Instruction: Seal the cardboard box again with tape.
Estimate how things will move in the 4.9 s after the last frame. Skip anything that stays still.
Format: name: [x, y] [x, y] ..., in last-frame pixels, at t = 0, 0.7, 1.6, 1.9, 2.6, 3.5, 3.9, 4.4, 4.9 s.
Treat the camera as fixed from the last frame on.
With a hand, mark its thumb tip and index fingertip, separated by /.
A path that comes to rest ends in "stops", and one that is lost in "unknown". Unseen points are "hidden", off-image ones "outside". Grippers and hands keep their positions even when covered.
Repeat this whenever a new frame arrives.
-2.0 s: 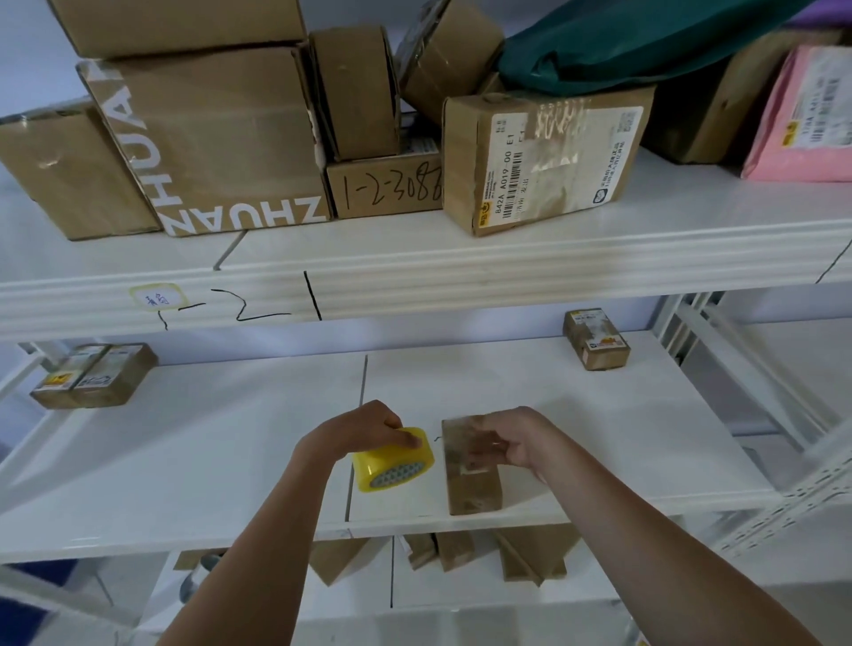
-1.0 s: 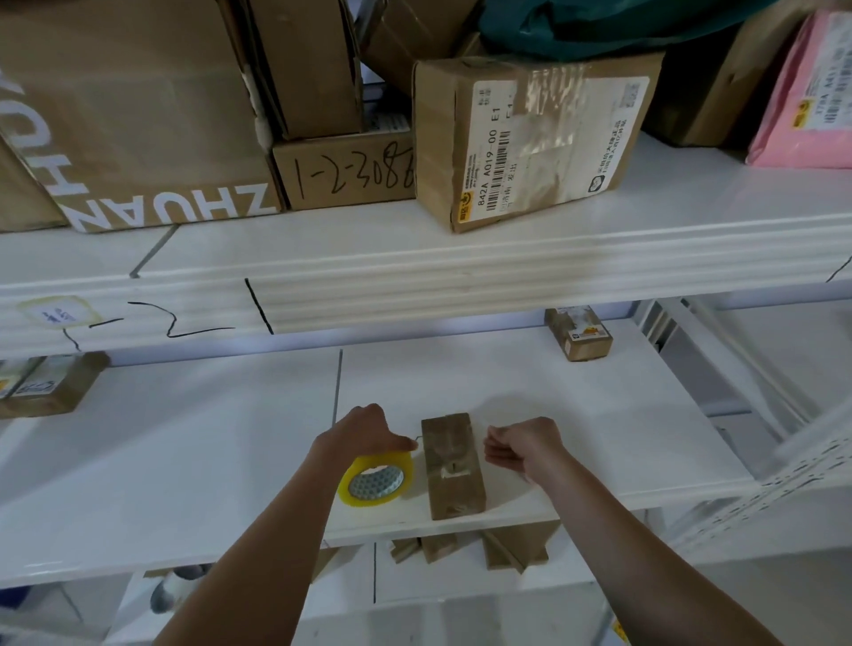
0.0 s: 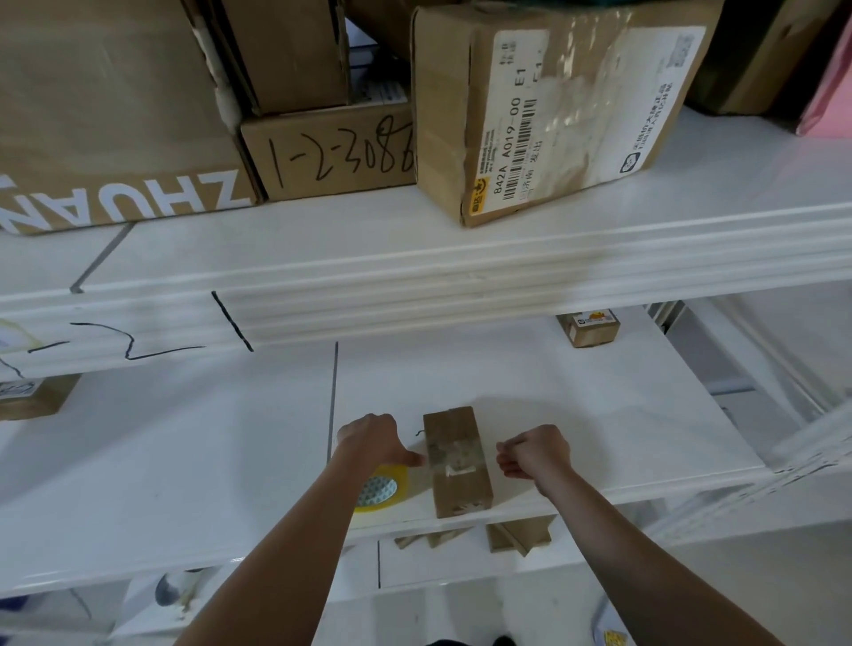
yellow roll of packing tape: [379, 486] [382, 484] [385, 484] [386, 484] [375, 485] [362, 496] [362, 484] [358, 472] [353, 473]
small oblong cardboard box: [458, 462] [458, 462] [456, 458] [457, 460] [452, 461] [452, 461] [451, 460] [443, 456] [449, 447]
left hand: [429, 460]/[385, 445] [433, 459]/[391, 444] [435, 458]/[393, 444] [432, 456]/[393, 444] [399, 451]/[374, 470] [400, 466]/[362, 456] [403, 448]/[358, 458] [395, 434]/[362, 445] [395, 434]/[351, 447]
right hand: [498, 446]/[503, 454] [496, 453]/[505, 460] [442, 427]/[496, 430] [446, 428]/[489, 427] [436, 425]/[487, 422] [416, 460]/[473, 423] [421, 450]/[485, 425] [428, 446]/[453, 440] [431, 438]/[452, 430]

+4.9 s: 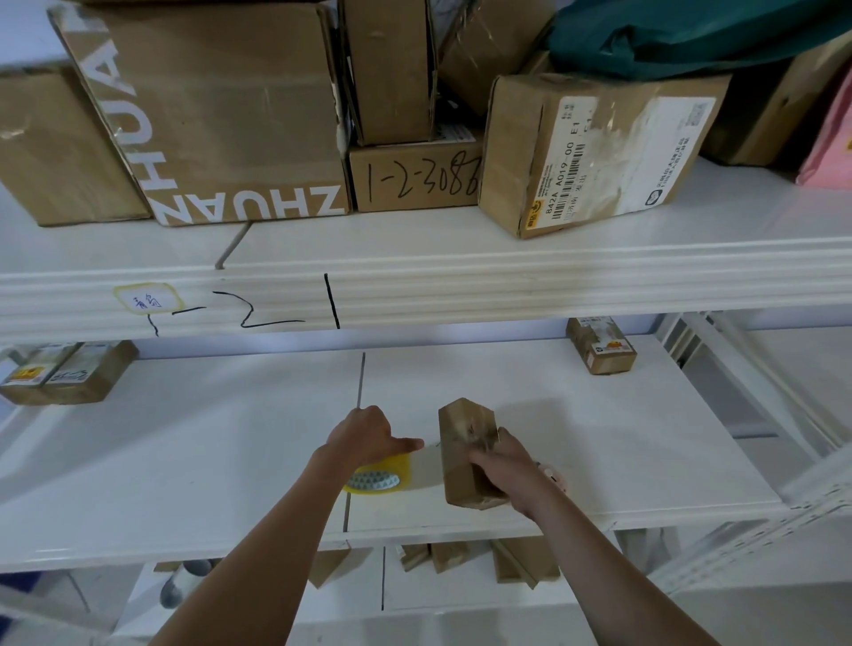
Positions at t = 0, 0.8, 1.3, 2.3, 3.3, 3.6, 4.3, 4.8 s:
yellow roll of packing tape: [378, 473] [397, 475] [405, 471] [384, 466] [392, 479] [392, 478] [401, 467] [401, 464]
small oblong cardboard box: [471, 454] [451, 445] [468, 456] [463, 436] [460, 443] [474, 443] [467, 436] [458, 439]
left hand: [420, 438]/[377, 449] [426, 433]/[396, 458] [434, 432]/[403, 454] [422, 435]/[389, 449] [425, 436]/[398, 458] [422, 438]/[399, 455] [434, 430]/[410, 446] [438, 431]/[408, 446]
right hand: [455, 444]/[474, 440] [453, 428]/[440, 437] [452, 451]/[458, 449] [460, 436]/[458, 427] [451, 445]/[452, 436] [464, 447]/[465, 435] [466, 431]/[458, 430] [470, 418]/[460, 438]

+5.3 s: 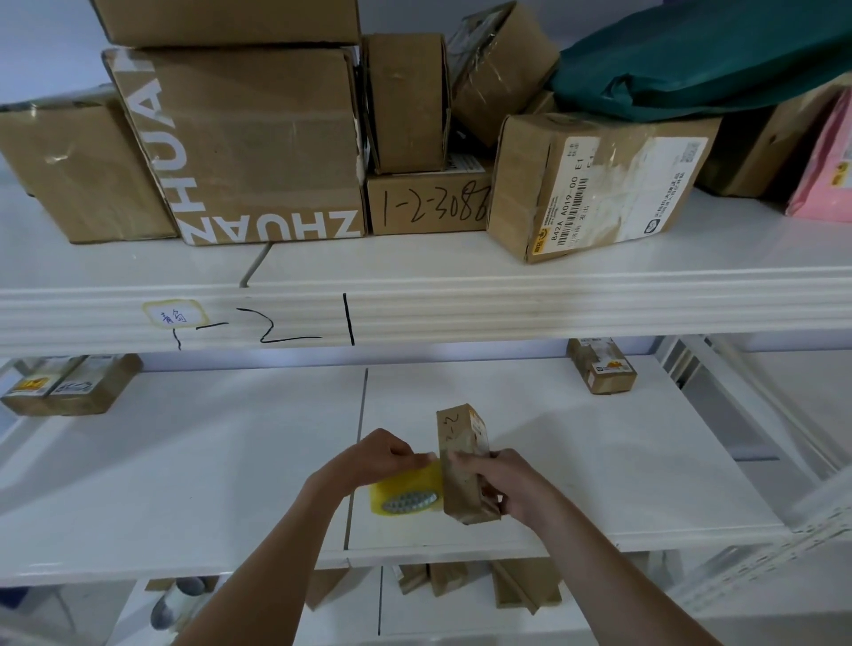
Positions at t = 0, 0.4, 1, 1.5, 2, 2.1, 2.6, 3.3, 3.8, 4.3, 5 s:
yellow roll of packing tape: [406, 490] [401, 487] [391, 487] [392, 479] [395, 486] [397, 484] [399, 476] [377, 479] [394, 476] [390, 477] [399, 485]
small oblong cardboard box: [467, 464] [466, 464] [462, 453] [452, 450] [449, 458] [452, 460] [463, 455] [459, 442] [457, 436] [457, 449] [462, 458]
left hand: [432, 452]/[411, 475] [427, 463]/[403, 472] [429, 460]/[394, 468] [432, 455]/[404, 458] [438, 462]/[402, 463] [440, 462]/[403, 462] [417, 447]/[400, 463] [418, 451]/[383, 461] [425, 442]/[400, 456] [429, 452]/[396, 455] [418, 470]/[408, 467]
right hand: [444, 460]/[457, 465] [447, 465]/[458, 468] [452, 453]/[451, 449] [447, 443]/[438, 444] [435, 437]/[446, 451] [425, 441]/[449, 449] [445, 449]/[456, 449] [453, 442]/[455, 438] [465, 428]/[446, 429] [458, 442]/[469, 446] [435, 463]/[465, 452]

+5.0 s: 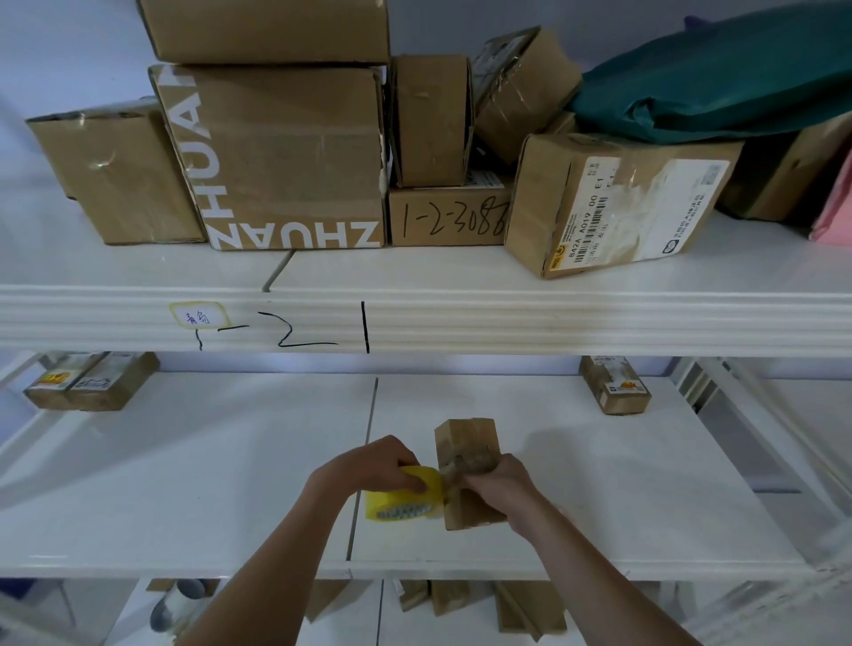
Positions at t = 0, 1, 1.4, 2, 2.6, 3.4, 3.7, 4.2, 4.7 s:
left hand: [425, 482]/[415, 479] [430, 472]/[406, 470] [432, 472]/[416, 472] [439, 470]/[415, 468] [432, 466]/[422, 470] [431, 468]/[396, 469] [442, 469]/[408, 470] [442, 479]/[410, 476] [437, 473]/[418, 476]
right hand: [442, 476]/[473, 466] [457, 474]/[461, 461] [459, 471]/[457, 461] [431, 473]/[443, 475] [454, 472]/[465, 472] [461, 469]/[472, 463] [461, 466]/[460, 458] [445, 468]/[451, 452] [462, 469]/[475, 452]

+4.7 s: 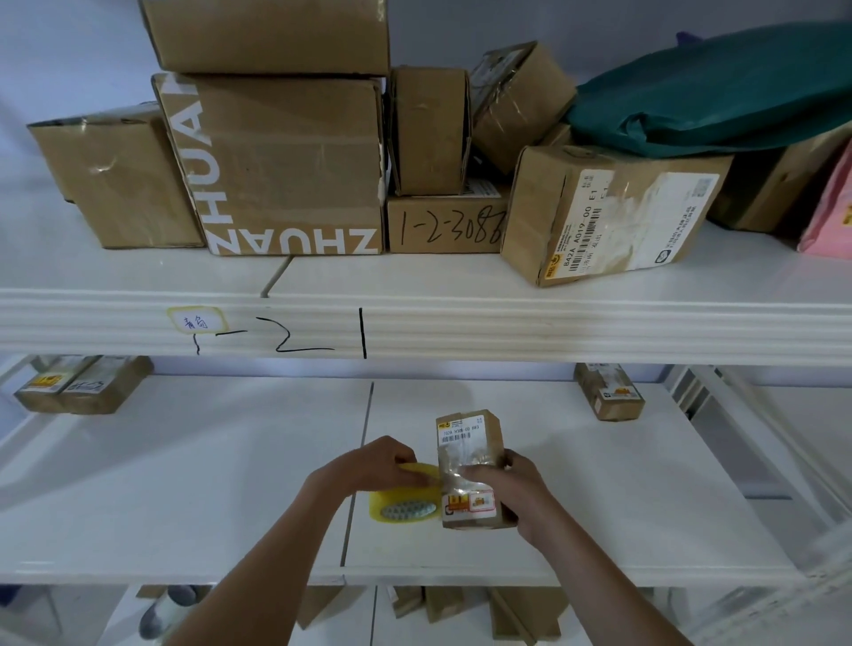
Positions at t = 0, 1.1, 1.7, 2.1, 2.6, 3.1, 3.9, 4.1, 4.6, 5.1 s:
yellow roll of packing tape: [406, 497] [398, 494] [397, 484] [407, 493] [403, 505] [383, 500] [407, 495] [406, 493] [385, 500] [397, 492]
small oblong cardboard box: [474, 469] [464, 466] [461, 465] [462, 480] [470, 482] [463, 469] [460, 481] [472, 481] [469, 479] [465, 482]
left hand: [432, 479]/[413, 482] [426, 480]/[406, 482] [429, 467]/[405, 468] [445, 488]/[415, 476] [422, 488]/[407, 491] [424, 479]/[390, 482] [440, 480]/[408, 478] [435, 476]/[405, 485] [434, 479]/[390, 484] [435, 476]/[395, 478]
right hand: [457, 474]/[470, 457] [458, 476]/[456, 454] [462, 468]/[466, 460] [433, 467]/[453, 467] [443, 483]/[458, 476] [444, 475]/[456, 456] [430, 472]/[447, 470] [451, 477]/[465, 475] [461, 478]/[462, 475] [450, 458]/[455, 468]

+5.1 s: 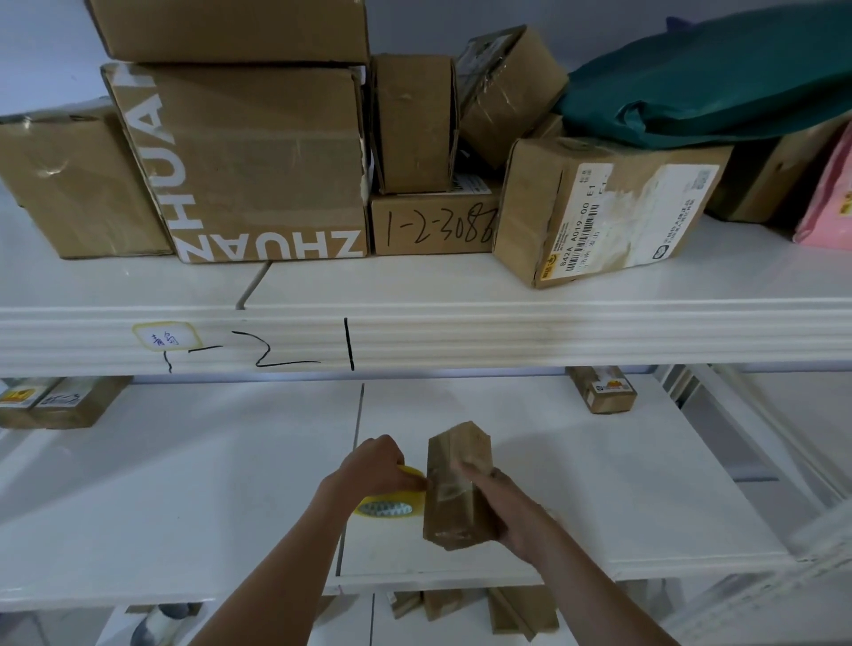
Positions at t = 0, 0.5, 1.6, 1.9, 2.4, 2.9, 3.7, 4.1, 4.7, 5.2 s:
yellow roll of packing tape: [391, 498] [383, 509] [390, 513] [382, 514] [378, 509] [380, 510] [378, 509] [377, 510] [382, 511] [383, 513]
small oblong cardboard box: [461, 485] [464, 492] [467, 511] stops
small pink box cutter: hidden hidden [556, 522] [556, 522] [548, 507] [540, 492] [445, 497] stops
left hand: [430, 480]/[389, 483] [416, 485]/[386, 494] [433, 504]/[399, 477] [433, 495]/[387, 484] [408, 478]/[386, 491] [406, 479]/[389, 489] [406, 476]/[406, 478] [405, 476]/[405, 479] [423, 482]/[417, 491] [425, 486]/[416, 486]
right hand: [445, 462]/[451, 471] [458, 489]/[465, 489] [468, 504]/[504, 500] [470, 504]/[491, 512] [498, 486]/[509, 491] [537, 495]/[547, 491] [439, 489]/[435, 496] [440, 489]/[435, 493] [446, 487]/[444, 489] [437, 490]/[436, 496]

